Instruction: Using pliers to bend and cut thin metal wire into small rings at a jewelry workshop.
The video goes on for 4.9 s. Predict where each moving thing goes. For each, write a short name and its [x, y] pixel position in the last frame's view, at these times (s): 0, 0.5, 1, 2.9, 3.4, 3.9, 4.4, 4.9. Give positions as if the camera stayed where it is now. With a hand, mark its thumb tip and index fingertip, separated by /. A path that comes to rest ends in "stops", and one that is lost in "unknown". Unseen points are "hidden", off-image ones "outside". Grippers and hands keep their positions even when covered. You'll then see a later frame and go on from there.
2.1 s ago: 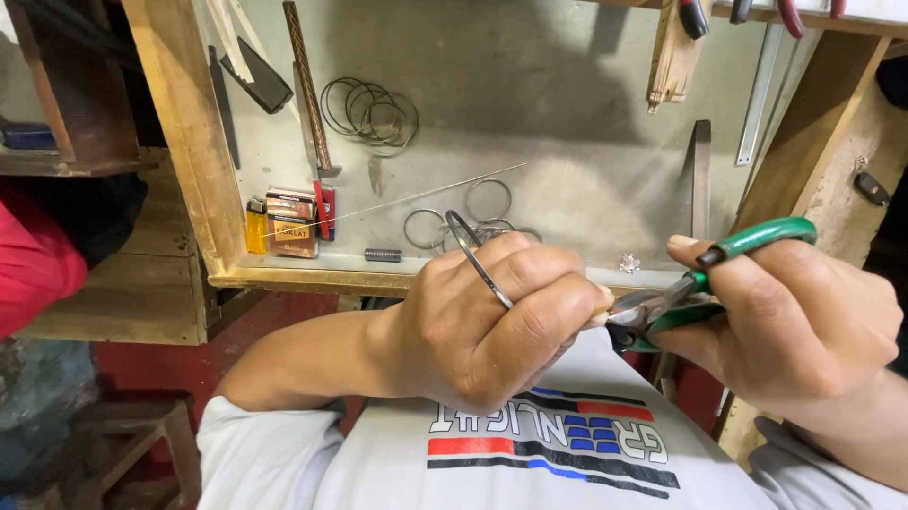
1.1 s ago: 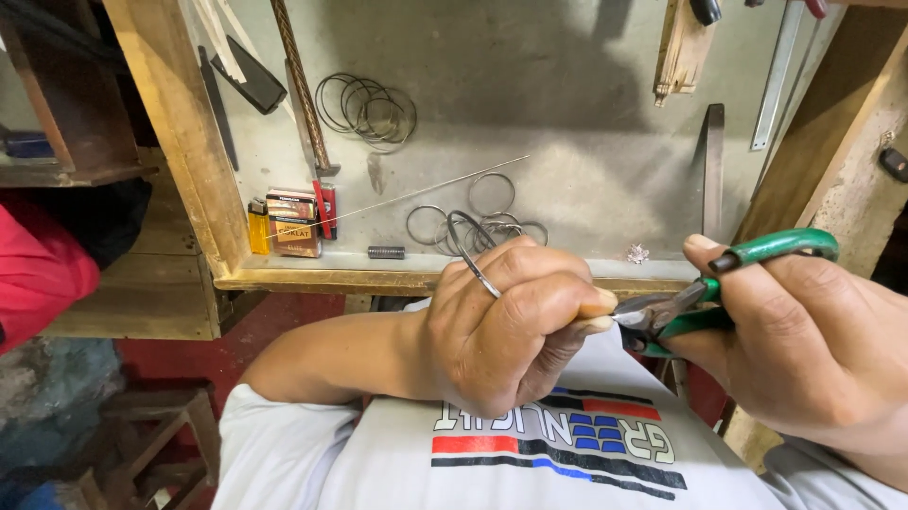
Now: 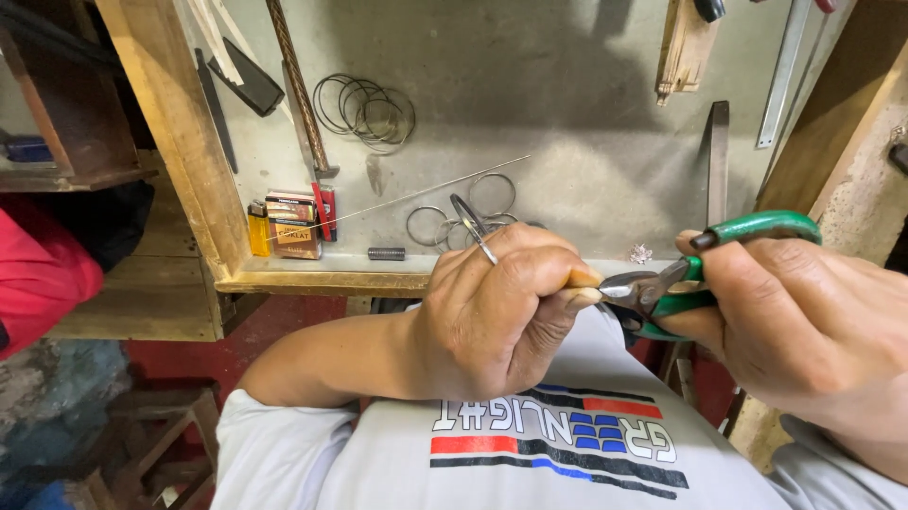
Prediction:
silver metal hoop: [474, 229] [476, 234] [480, 254] [486, 192] [495, 191] [511, 206] [514, 210] [537, 237]
green-handled snips: [702, 278] [708, 280] [703, 296] hidden outside stops
left hand: [576, 299]/[579, 268] [585, 308]/[588, 281] [589, 319]/[593, 288] [570, 261]/[582, 250] [577, 268]/[595, 257] [586, 301]/[591, 286] [601, 345]/[576, 299] [615, 335]/[617, 312]
right hand: [662, 313]/[709, 250] [652, 319]/[716, 253] [648, 344]/[706, 267] unknown

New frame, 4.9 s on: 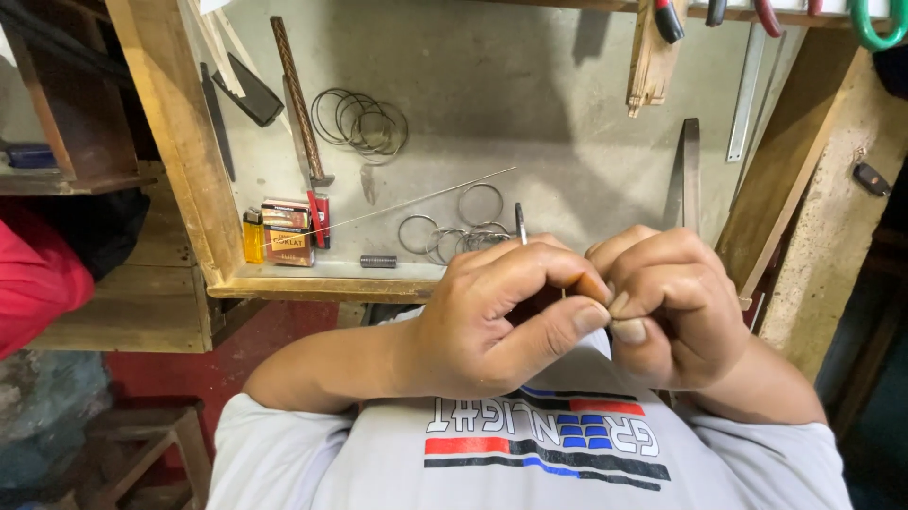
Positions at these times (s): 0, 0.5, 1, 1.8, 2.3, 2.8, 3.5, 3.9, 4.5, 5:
silver metal hoop: [521, 224] [503, 214] [533, 210] [553, 255] [571, 270] [549, 319] [549, 354] [565, 365] [598, 375] [570, 370]
left hand: [594, 312]/[595, 293] [592, 295]/[585, 283] [585, 287]/[575, 295] [544, 296]/[612, 233] [542, 253]/[570, 227] [567, 285]/[587, 264] [580, 301]/[555, 298] [580, 307]/[566, 307] [573, 309]/[560, 329] [568, 307]/[555, 305]
right hand: [632, 320]/[627, 306] [618, 307]/[627, 285] [609, 306]/[615, 287] [615, 241]/[598, 233] [633, 304]/[622, 319] [641, 277]/[625, 281] [634, 289]/[622, 283] [632, 290]/[625, 280] [622, 280]/[628, 274] [615, 283]/[620, 267]

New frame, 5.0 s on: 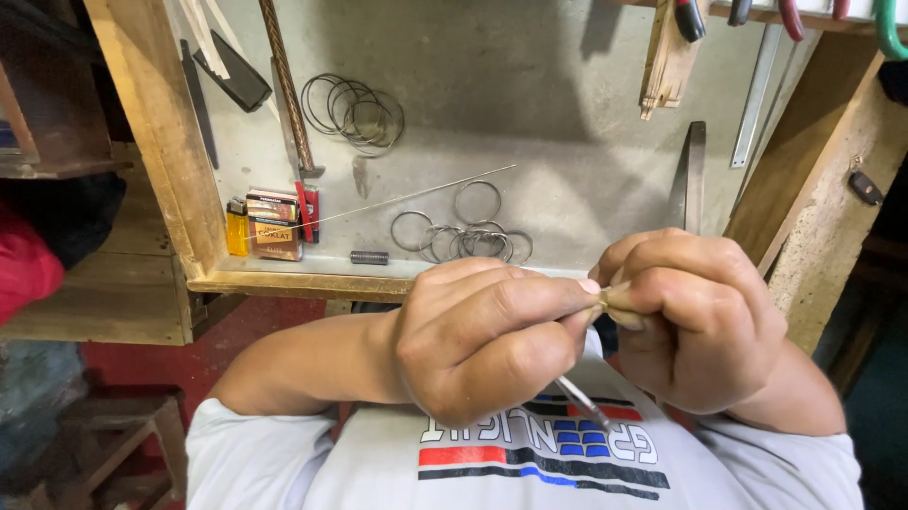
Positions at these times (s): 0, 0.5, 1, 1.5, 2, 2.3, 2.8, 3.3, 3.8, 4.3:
silver metal hoop: [583, 402] [575, 409] [554, 365] [537, 328] [509, 307] [509, 298] [517, 285] [533, 315] [535, 322] [536, 322]
red pliers with black handle tips: [712, 13] [712, 13] [712, 13] [712, 13] [712, 13] outside [815, 39] [672, 286] [837, 294] [677, 283]
short gold wire piece: [604, 296] [616, 313] [621, 310] [622, 293] [587, 271] [579, 259] hidden hidden hidden hidden
left hand: [582, 333]/[566, 329] [597, 333]/[573, 330] [604, 313]/[558, 320] [598, 300]/[542, 293] [568, 277]/[518, 278] [564, 269]/[512, 268] [569, 272]/[515, 261] [587, 303]/[555, 287] [587, 314]/[570, 296] [579, 320]/[543, 300]
right hand: [629, 305]/[633, 286] [656, 330]/[641, 302] [661, 323]/[635, 292] [643, 295]/[632, 279] [673, 117]/[688, 110] [651, 4]/outside [798, 81]/[787, 18] [640, 270]/[656, 239] [720, 259]/[743, 233] [676, 270]/[660, 225]

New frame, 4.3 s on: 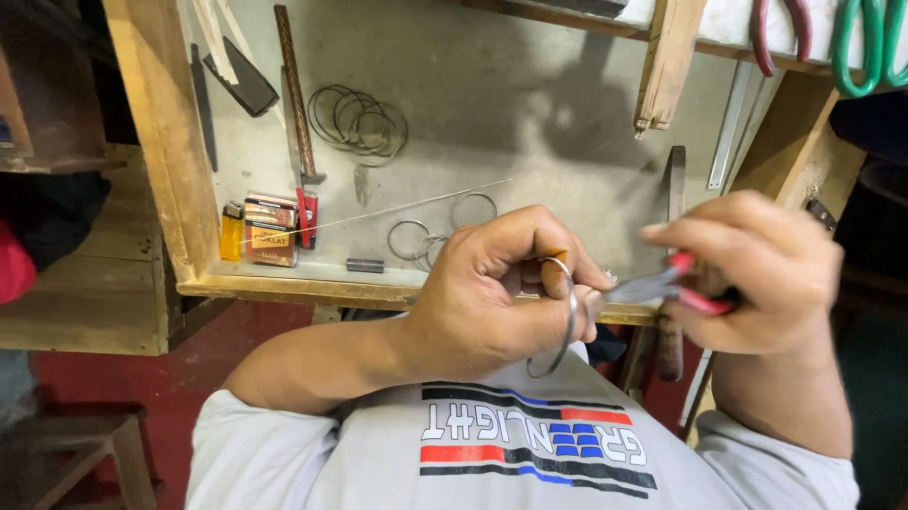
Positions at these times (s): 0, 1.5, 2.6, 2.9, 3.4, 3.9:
silver metal hoop: [553, 316] [564, 324] [576, 335] [578, 337] [578, 334] [583, 343]
red pliers with black handle tips: [675, 285] [692, 285] [661, 287] [732, 277] [831, 277] [831, 274]
right hand: [673, 274]/[658, 233] [705, 261]/[669, 229] [693, 247]/[657, 233] [689, 236]/[667, 229] [715, 233]/[694, 238] [716, 247]/[690, 233]

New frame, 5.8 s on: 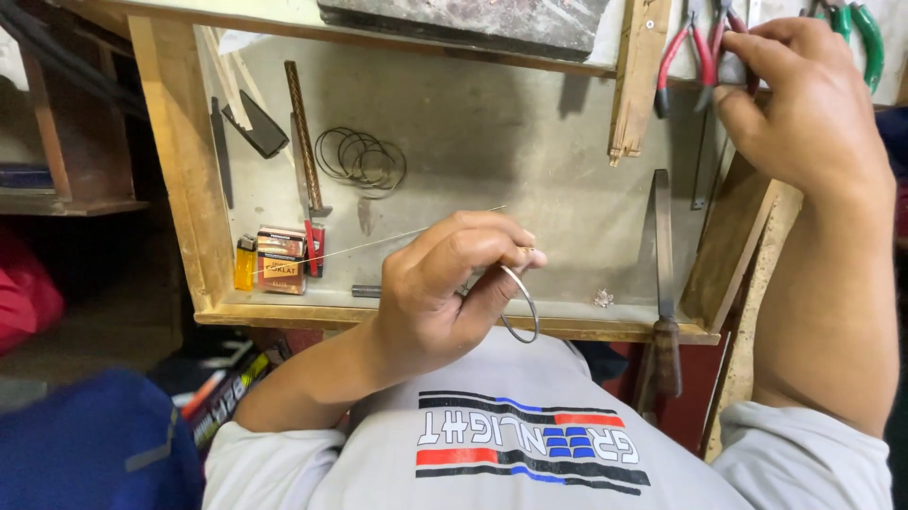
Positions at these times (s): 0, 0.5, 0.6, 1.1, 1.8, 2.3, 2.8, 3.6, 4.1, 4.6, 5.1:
silver metal hoop: [519, 305] [555, 272] [551, 237] [565, 256] [568, 288] [552, 288] [541, 277] [548, 282] [558, 291] [554, 294] [574, 312]
maroon round-nose pliers: [733, 40] [763, 41] [781, 48] [663, 266] [635, 313] [622, 308] [613, 307] [620, 314] [627, 330] [626, 333] [642, 350]
short gold wire piece: [531, 251] [530, 261] [535, 264] [549, 276] [569, 293] [568, 300] hidden hidden hidden hidden hidden
left hand: [516, 265]/[516, 262] [519, 270]/[514, 258] [524, 276]/[514, 257] [556, 292]/[561, 282] [557, 297]/[557, 284] [555, 298]/[554, 289] [543, 300]/[547, 293] [552, 313]/[548, 305] [556, 328]/[559, 314] [556, 333]/[555, 319] [570, 351]/[572, 328]
right hand: [730, 96]/[732, 34] [763, 70]/[790, 24] [790, 77]/[795, 9] [624, 289]/[627, 254] [612, 337]/[596, 285] [644, 318]/[599, 284] [642, 323]/[598, 282] [638, 327]/[610, 289] [640, 344]/[618, 299] [630, 336]/[611, 299] [653, 362]/[633, 310]

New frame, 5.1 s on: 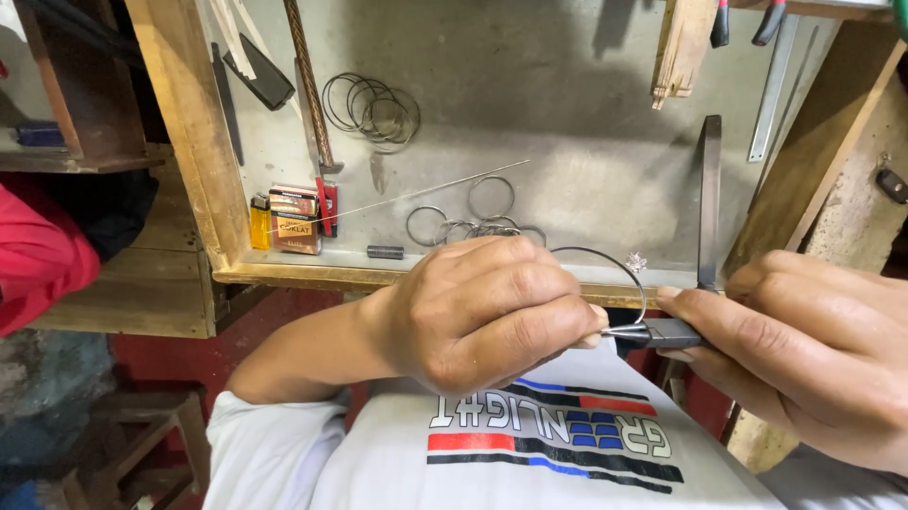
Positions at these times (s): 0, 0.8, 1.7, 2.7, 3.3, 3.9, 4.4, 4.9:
silver metal hoop: [594, 288] [576, 278] [576, 268] [588, 275] [589, 276] [576, 271] [578, 274] [574, 311]
maroon round-nose pliers: [675, 334] [664, 322] [662, 317] [685, 310] [678, 315] [673, 313] [673, 311] [729, 269]
left hand: [587, 332]/[591, 306] [569, 323]/[577, 309] [579, 309]/[565, 314] [577, 320]/[586, 289] [575, 313]/[593, 298] [576, 309]/[577, 305] [577, 307]/[579, 304] [575, 268]/[599, 236]
right hand: [688, 343]/[668, 283] [675, 329]/[668, 278] [681, 334]/[667, 272] [698, 326]/[673, 256] [693, 327]/[663, 265] [685, 331]/[673, 266] [687, 328]/[672, 261] [725, 262]/[735, 214]

